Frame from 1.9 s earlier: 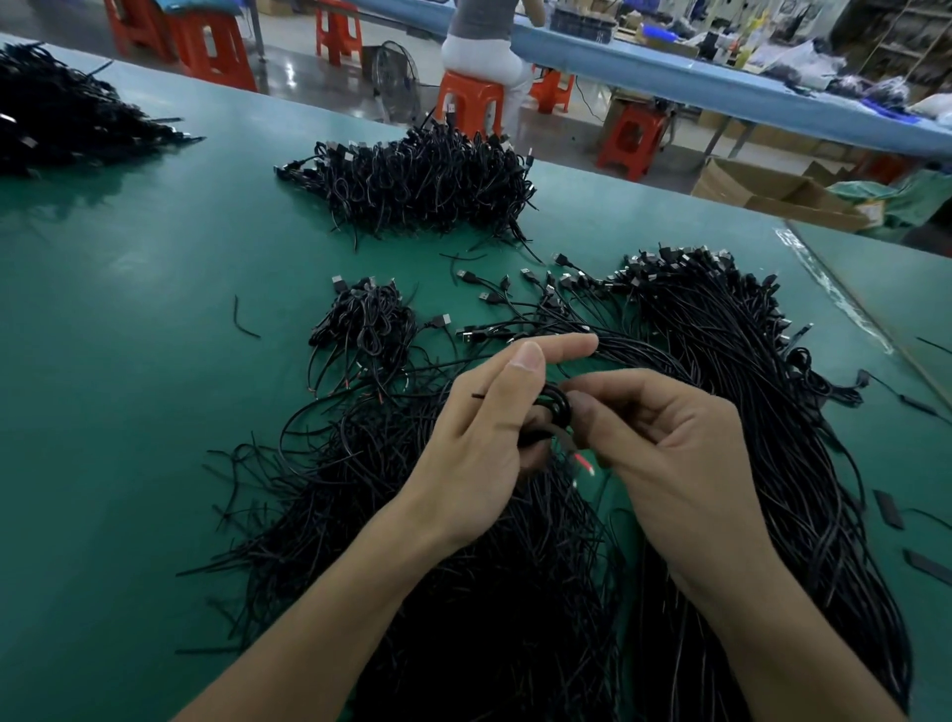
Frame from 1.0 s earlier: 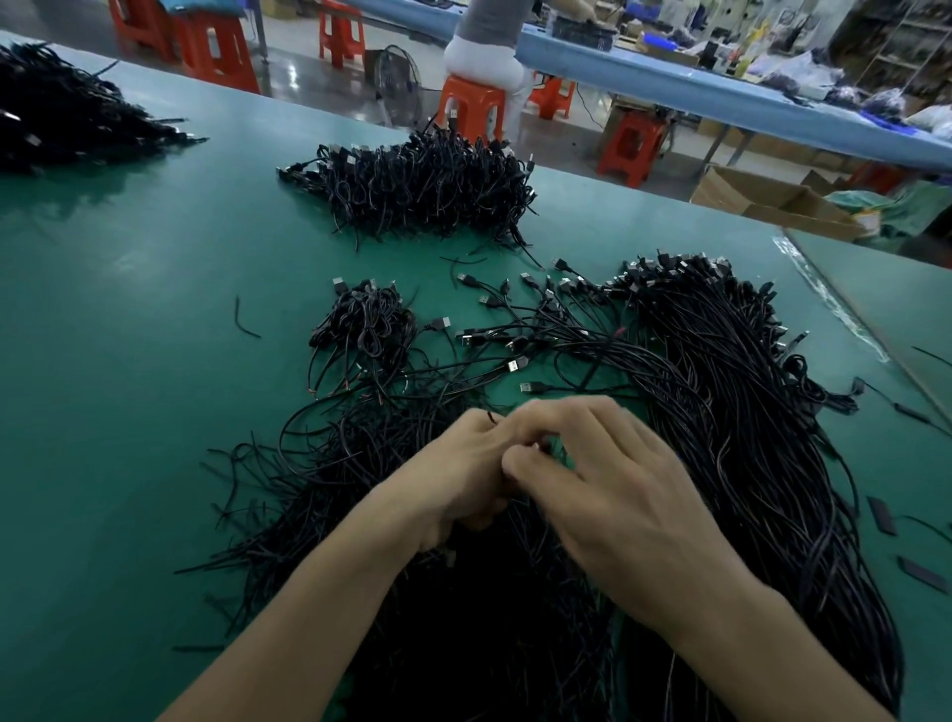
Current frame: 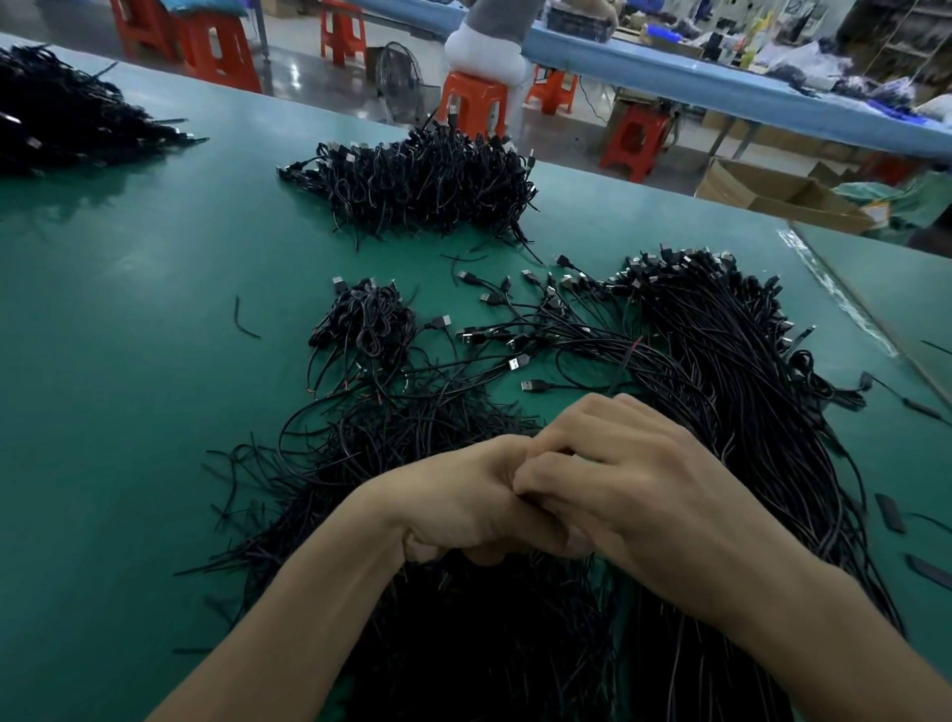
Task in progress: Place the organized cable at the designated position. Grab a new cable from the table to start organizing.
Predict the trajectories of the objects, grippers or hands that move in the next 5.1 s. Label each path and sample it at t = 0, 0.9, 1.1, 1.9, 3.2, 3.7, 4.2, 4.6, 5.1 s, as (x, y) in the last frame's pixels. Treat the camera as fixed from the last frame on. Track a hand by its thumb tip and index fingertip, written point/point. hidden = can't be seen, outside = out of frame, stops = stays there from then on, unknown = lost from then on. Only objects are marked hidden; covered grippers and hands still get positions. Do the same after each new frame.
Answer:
black USB cable: (513, 551) (525, 494) (540, 468) (597, 421) (600, 382) (547, 421) (579, 443) (585, 402) (588, 375)
left hand: (572, 540)/(551, 519) (560, 487)/(570, 476) (573, 439)/(591, 457) (576, 410)/(623, 403) (601, 433)/(576, 389) (565, 398)/(551, 381) (552, 412)/(599, 411) (614, 443)/(583, 420) (559, 387)/(561, 380)
right hand: (549, 505)/(531, 496) (573, 452)/(552, 456) (576, 442)/(569, 437) (609, 414)/(662, 427) (612, 400)/(681, 436) (551, 444)/(626, 476) (592, 426)/(670, 450) (602, 405)/(685, 441) (605, 400)/(666, 437)

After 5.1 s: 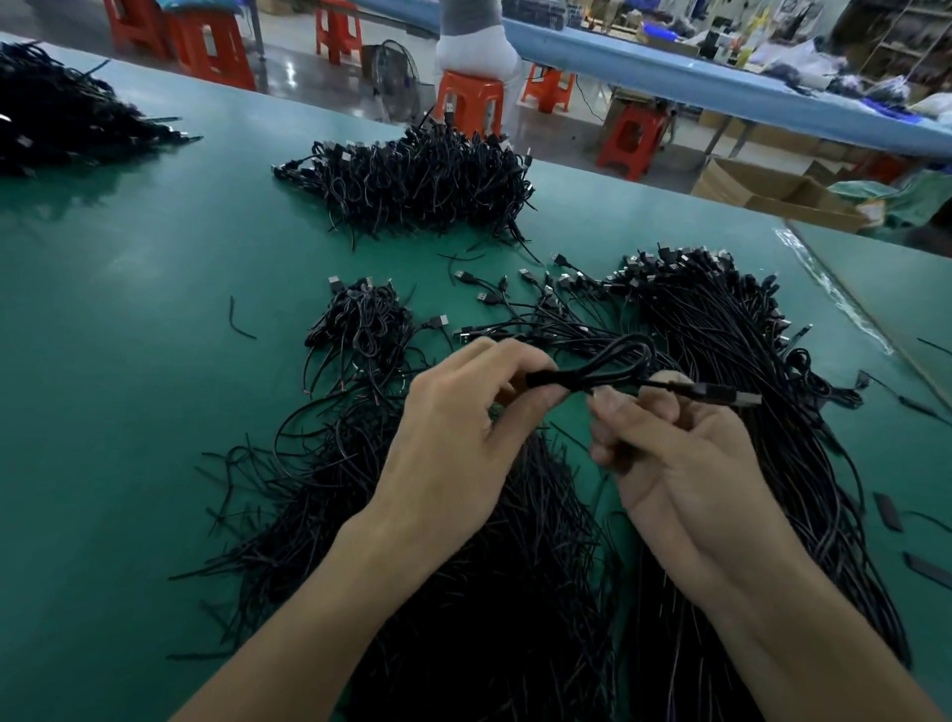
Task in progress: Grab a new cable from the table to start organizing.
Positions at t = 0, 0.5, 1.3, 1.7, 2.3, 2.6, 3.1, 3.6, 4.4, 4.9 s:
black USB cable: (588, 375) (362, 314) hidden hidden hidden hidden hidden hidden hidden hidden
black USB cable: hidden hidden hidden hidden (455, 395) (544, 339) (576, 389) (487, 456) (459, 398) (510, 445)
left hand: (558, 388)/(559, 381) (352, 324)/(348, 327) (399, 355)/(406, 346) (438, 371)/(440, 355) (454, 323)/(503, 393) (525, 369)/(537, 452) (563, 410)/(545, 522) (464, 325)/(526, 327) (444, 297)/(522, 326) (542, 379)/(541, 492)
right hand: (605, 401)/(666, 438) (608, 457)/(601, 423) (598, 407)/(590, 388) (593, 374)/(575, 394) (466, 377)/(458, 411) (600, 318)/(574, 354) (615, 361)/(597, 355) (509, 484)/(536, 528) (508, 459)/(504, 491) (534, 409)/(550, 405)

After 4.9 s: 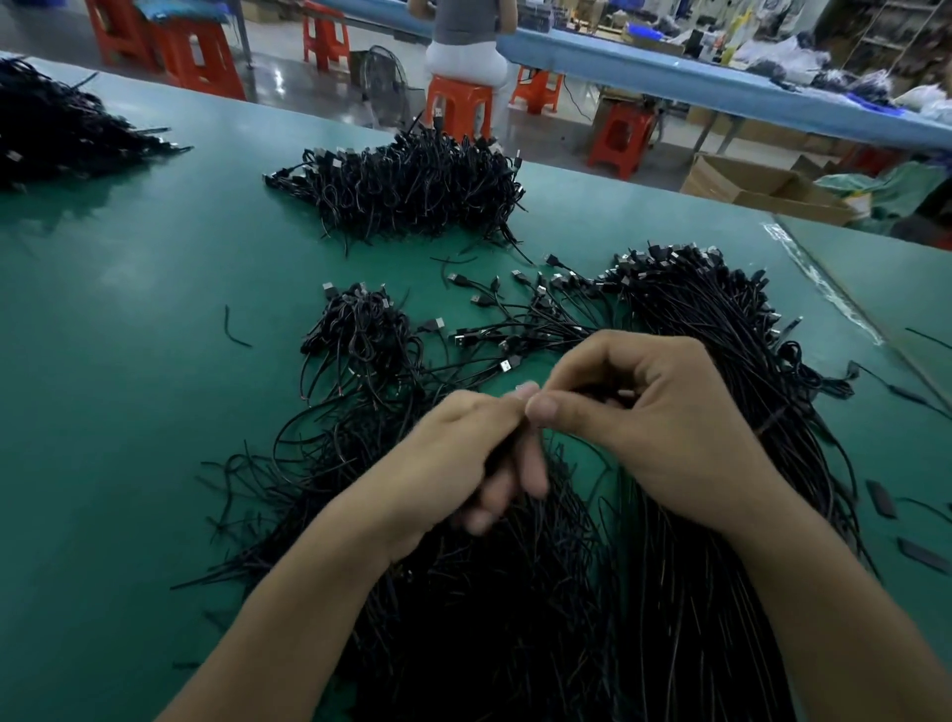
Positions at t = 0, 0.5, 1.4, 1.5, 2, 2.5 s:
black USB cable: (506, 444) (478, 410) (544, 485) (537, 476) (529, 469) (480, 396)
left hand: (535, 378)/(537, 488) (468, 321)/(527, 318) (564, 409)/(507, 487) (547, 416)/(525, 492) (544, 362)/(591, 459) (477, 341)/(443, 430)
right hand: (528, 408)/(544, 403) (497, 472)/(486, 493) (538, 454)/(559, 452) (534, 450)/(554, 454) (533, 421)/(545, 425) (494, 537)/(513, 488)

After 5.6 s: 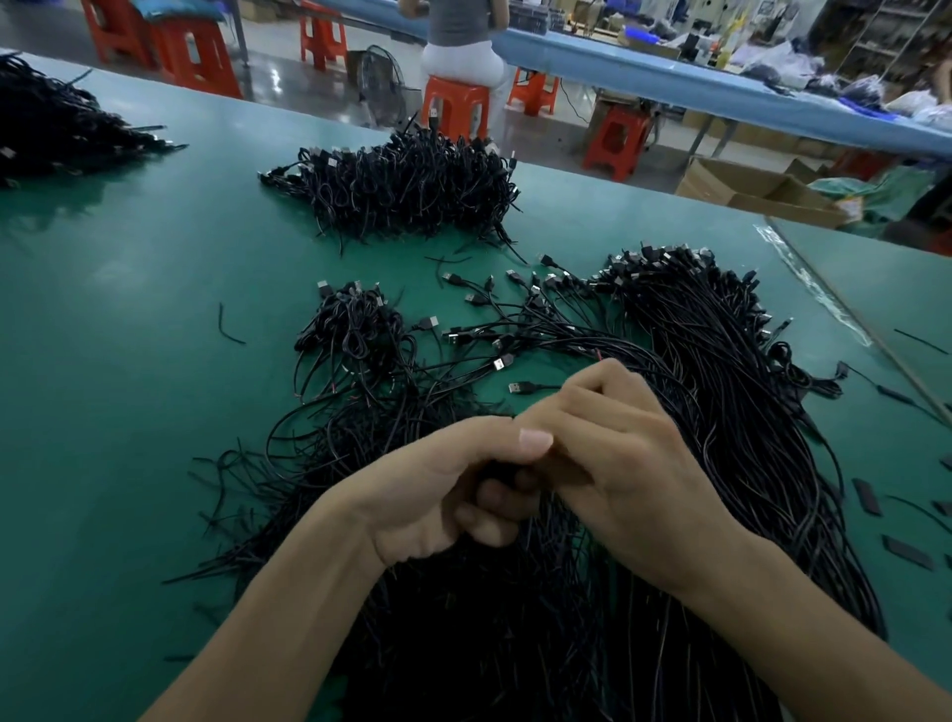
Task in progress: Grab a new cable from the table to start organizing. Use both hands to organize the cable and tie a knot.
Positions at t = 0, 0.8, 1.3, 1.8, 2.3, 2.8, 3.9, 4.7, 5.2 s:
black USB cable: (506, 475) (497, 522) (494, 524) (492, 506) (539, 389) (562, 384) (551, 404) (569, 375) (540, 398)
left hand: (553, 456)/(547, 460) (535, 505)/(536, 498) (534, 505)/(544, 504) (545, 488)/(551, 481) (542, 407)/(564, 375) (537, 384)/(569, 349) (512, 378)/(555, 373) (535, 388)/(552, 453) (565, 421)/(577, 372)
right hand: (526, 432)/(510, 434) (525, 471)/(522, 480) (530, 479)/(519, 482) (555, 460)/(535, 459) (552, 396)/(583, 404) (571, 408)/(599, 405) (552, 419)/(592, 432) (581, 376)/(637, 412) (537, 433)/(595, 451)

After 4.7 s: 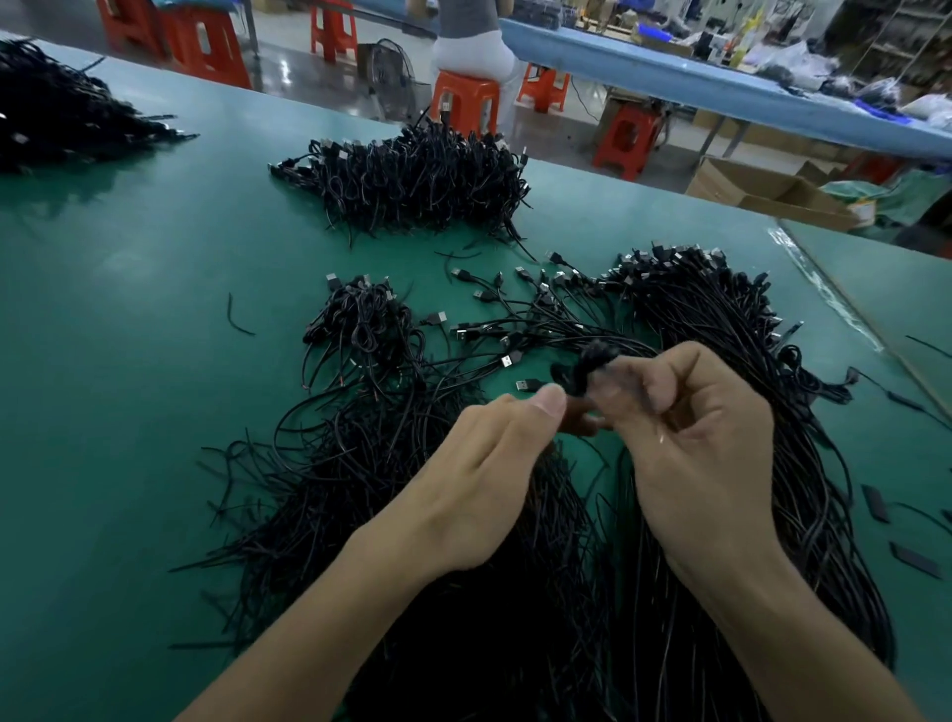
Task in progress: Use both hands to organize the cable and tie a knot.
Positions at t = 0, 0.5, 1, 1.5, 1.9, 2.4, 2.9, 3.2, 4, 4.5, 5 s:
black USB cable: (583, 372) (553, 394) (579, 431) (413, 306) (389, 324) hidden hidden hidden hidden hidden hidden
black USB cable: (533, 384) (533, 384) (533, 384) (533, 384) (533, 384) (605, 408) (581, 423) stops
black USB cable: hidden hidden hidden hidden hidden hidden hidden hidden (521, 299) (514, 355) (498, 412)
left hand: (551, 384)/(563, 450) (578, 418)/(590, 369) (564, 446)/(604, 388) (429, 319)/(413, 300) (406, 322)/(391, 298) (548, 401)/(550, 360) (531, 379)/(536, 380) (521, 377)/(525, 378) (453, 261)/(443, 287) (488, 303)/(470, 382) (498, 328)/(537, 338)
right hand: (595, 373)/(652, 411) (548, 430)/(608, 449) (571, 439)/(583, 418) (612, 418)/(596, 391) (609, 400)/(586, 385) (635, 413)/(607, 404) (649, 391)/(661, 349) (645, 399)/(640, 390) (651, 319)/(639, 337) (533, 410)/(523, 431) (507, 435)/(522, 474)

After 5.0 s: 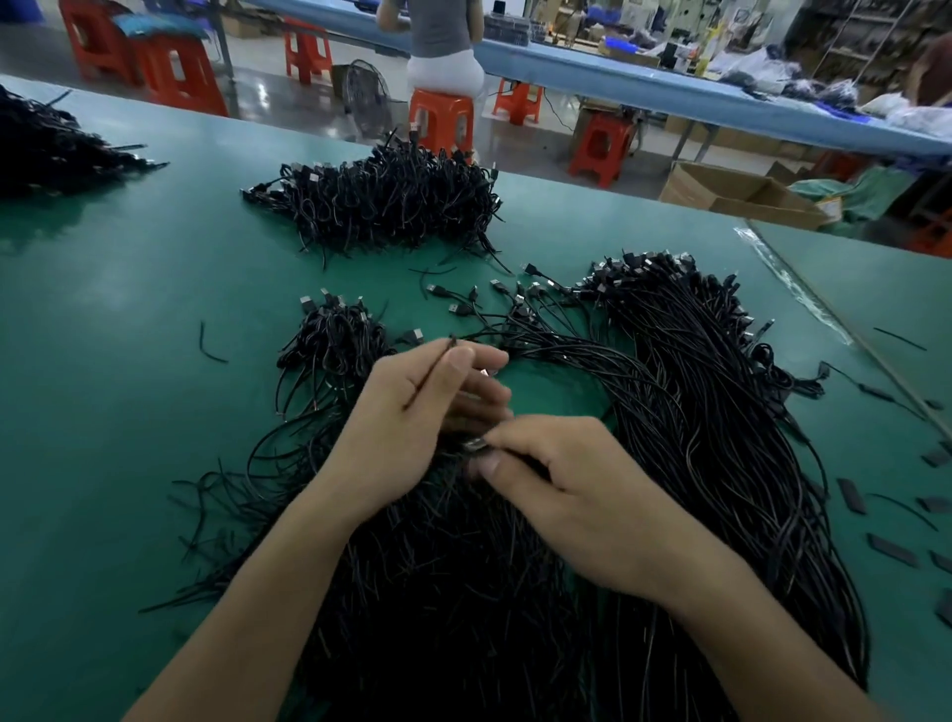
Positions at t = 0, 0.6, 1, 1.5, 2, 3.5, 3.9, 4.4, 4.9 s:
black USB cable: (464, 432) (477, 438) (436, 398) (399, 383) (396, 357) (448, 431) (464, 535) (497, 482) (497, 475)
left hand: (461, 347)/(501, 355) (499, 373)/(499, 455) (458, 335)/(489, 393) (390, 317)/(427, 309) (281, 270)/(340, 254) (448, 342)/(485, 338) (526, 423)/(533, 491) (512, 405)/(451, 480) (521, 401)/(485, 475)
right hand: (473, 454)/(490, 493) (499, 408)/(487, 436) (500, 378)/(494, 422) (463, 423)/(458, 475) (506, 446)/(509, 497) (463, 490)/(497, 534) (498, 480)/(515, 484) (518, 454)/(529, 453) (505, 454)/(536, 454)

